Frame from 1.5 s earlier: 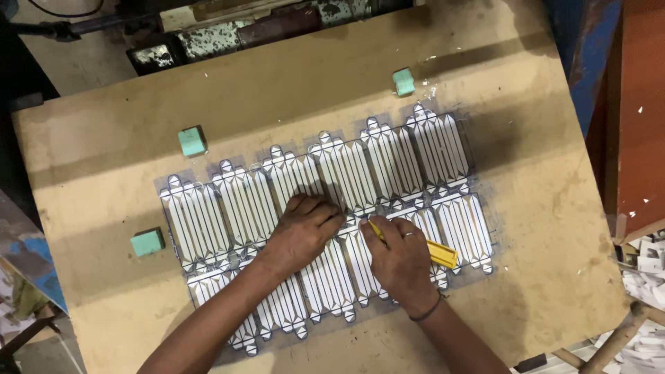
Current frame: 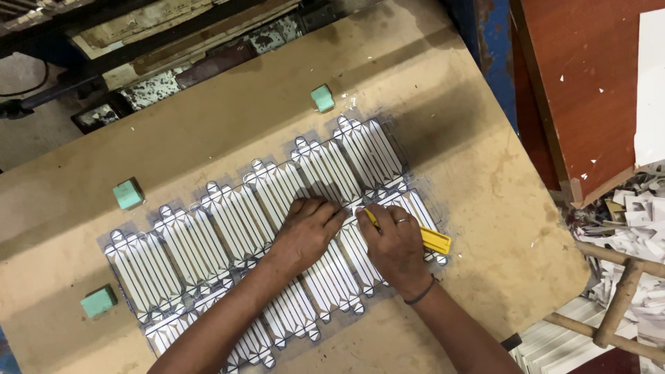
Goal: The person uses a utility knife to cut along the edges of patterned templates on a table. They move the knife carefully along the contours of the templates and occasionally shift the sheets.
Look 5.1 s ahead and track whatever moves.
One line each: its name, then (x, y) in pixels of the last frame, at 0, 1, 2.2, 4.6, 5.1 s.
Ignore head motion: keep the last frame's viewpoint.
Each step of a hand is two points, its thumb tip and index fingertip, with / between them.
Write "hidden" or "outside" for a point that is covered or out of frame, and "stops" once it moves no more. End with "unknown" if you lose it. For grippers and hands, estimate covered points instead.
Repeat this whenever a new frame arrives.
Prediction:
yellow utility knife: (407, 231) (429, 226) (407, 227) (617, 178) (533, 200)
left hand: (329, 229)/(344, 212) (323, 231)/(339, 212) (325, 232)/(338, 215) (436, 244)/(448, 231) (402, 308)/(412, 297)
right hand: (371, 223)/(360, 208) (395, 227)/(383, 210) (374, 229)/(362, 215) (637, 167)/(638, 162) (533, 204)/(528, 185)

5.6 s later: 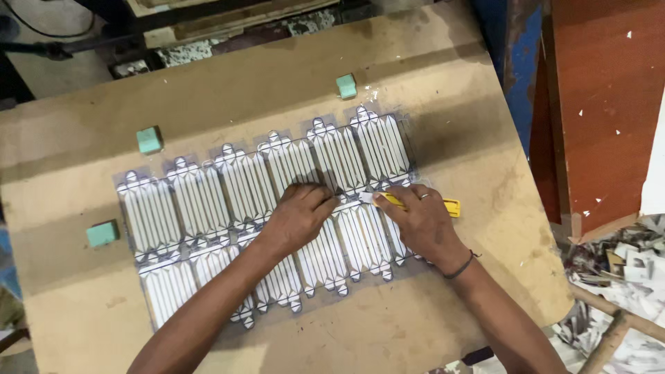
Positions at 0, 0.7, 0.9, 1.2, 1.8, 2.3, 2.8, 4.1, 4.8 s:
yellow utility knife: (418, 204) (441, 215) (442, 223) (444, 221) (447, 217) (450, 204) (449, 202) (419, 214) (416, 211)
left hand: (321, 214)/(333, 202) (307, 194)/(322, 181) (295, 211)/(307, 203) (324, 209)/(338, 201) (250, 175)/(233, 150) (222, 195)/(214, 167) (221, 190)/(214, 168) (323, 207)/(338, 196) (330, 211)/(346, 200)
right hand: (401, 213)/(379, 197) (420, 220)/(402, 202) (422, 227)/(405, 208) (424, 226)/(407, 204) (428, 218)/(414, 200) (426, 207)/(418, 185) (425, 202)/(416, 184) (400, 221)/(380, 205) (391, 221)/(373, 199)

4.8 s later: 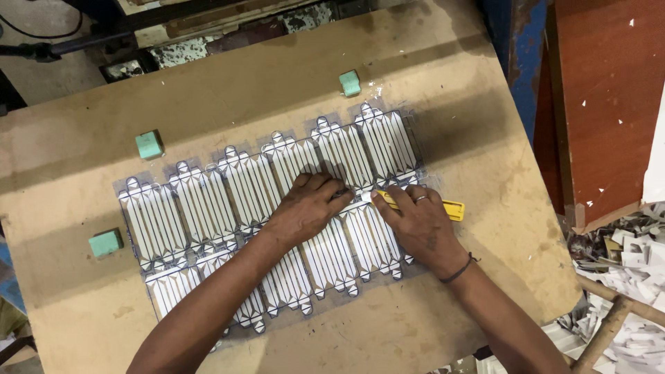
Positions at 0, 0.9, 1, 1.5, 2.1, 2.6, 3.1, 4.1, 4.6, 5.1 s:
yellow utility knife: (420, 205) (457, 230) (455, 237) (437, 295) (442, 234) (428, 197) (455, 195) (456, 203) (474, 197) (476, 196)
left hand: (332, 208)/(347, 196) (331, 206)/(350, 188) (347, 220)/(357, 194) (384, 256)/(379, 265) (348, 226)/(346, 212) (341, 214)/(350, 208) (340, 213)/(354, 204) (374, 198)/(385, 193) (375, 189)/(389, 180) (389, 172)/(403, 162)
right hand: (395, 215)/(376, 194) (434, 229)/(420, 208) (432, 237)/(418, 217) (415, 291)/(406, 274) (417, 237)/(393, 218) (406, 205)/(381, 193) (427, 196)/(410, 176) (430, 202)/(413, 183) (445, 190)/(438, 170) (447, 188)/(442, 168)

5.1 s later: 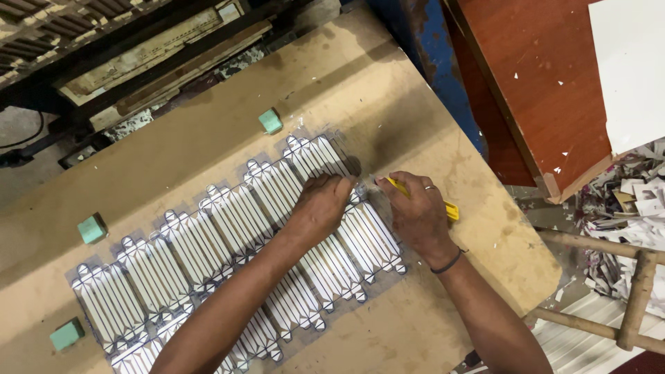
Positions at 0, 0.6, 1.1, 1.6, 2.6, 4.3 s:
yellow utility knife: (422, 197) (409, 215) stops
left hand: (340, 193)/(350, 180) (305, 238)/(318, 230) (331, 237)/(342, 229) (318, 224)/(329, 211) (317, 228)/(326, 216) unknown
right hand: (394, 196)/(381, 178) (385, 226)/(361, 213) (382, 229)/(360, 215) (378, 224)/(359, 210) (384, 213)/(367, 196) (387, 214)/(369, 201)

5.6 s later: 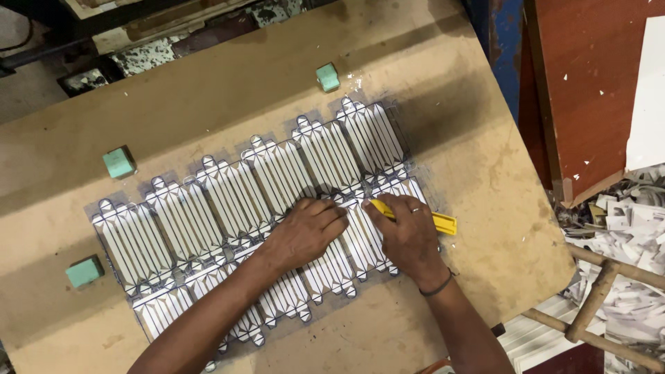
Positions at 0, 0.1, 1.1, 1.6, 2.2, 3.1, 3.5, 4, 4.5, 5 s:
yellow utility knife: (414, 216) (411, 222) (406, 228) (421, 220) (431, 214) (405, 218) (401, 219) (419, 215) (395, 229) (395, 231)
left hand: (331, 230)/(343, 221) (330, 233)/(339, 222) (334, 234)/(339, 225) (346, 215)/(347, 200) (332, 178)/(340, 164) (323, 225)/(336, 208) (324, 223)/(339, 207) (339, 207)/(343, 201) (322, 212)/(320, 206) (317, 232)/(331, 216)
right hand: (387, 220)/(366, 203) (382, 224)/(363, 208) (376, 226)/(358, 209) (395, 213)/(381, 191) (403, 209)/(394, 184) (375, 224)/(358, 207) (376, 217)/(359, 199) (391, 216)/(379, 191) (365, 230)/(348, 215) (365, 233)/(346, 213)

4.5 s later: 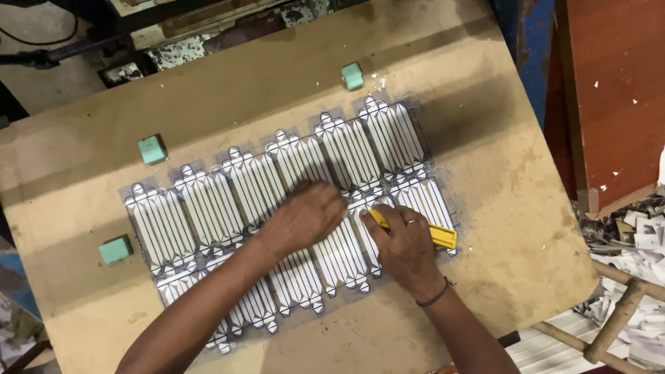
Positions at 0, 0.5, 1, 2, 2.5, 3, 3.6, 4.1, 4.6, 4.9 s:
yellow utility knife: (412, 229) (412, 231) (412, 228) (410, 226) (409, 227) (409, 227) (443, 219) (423, 213) (399, 232) (393, 256)
left hand: (339, 209)/(338, 202) (333, 228)/(347, 214) (348, 215)/(347, 202) (330, 201)/(334, 195) (348, 212)/(349, 207) (346, 209)/(345, 205) (363, 157)/(359, 146) (290, 148)/(291, 159) (334, 206)/(347, 188) (368, 200)/(380, 150)
right hand: (381, 229)/(365, 212) (381, 231)/(364, 211) (386, 229)/(367, 208) (377, 229)/(361, 207) (378, 230)/(363, 208) (378, 233)/(363, 208) (415, 214)/(405, 192) (391, 211)/(379, 196) (395, 226)/(387, 199) (380, 233)/(377, 207)

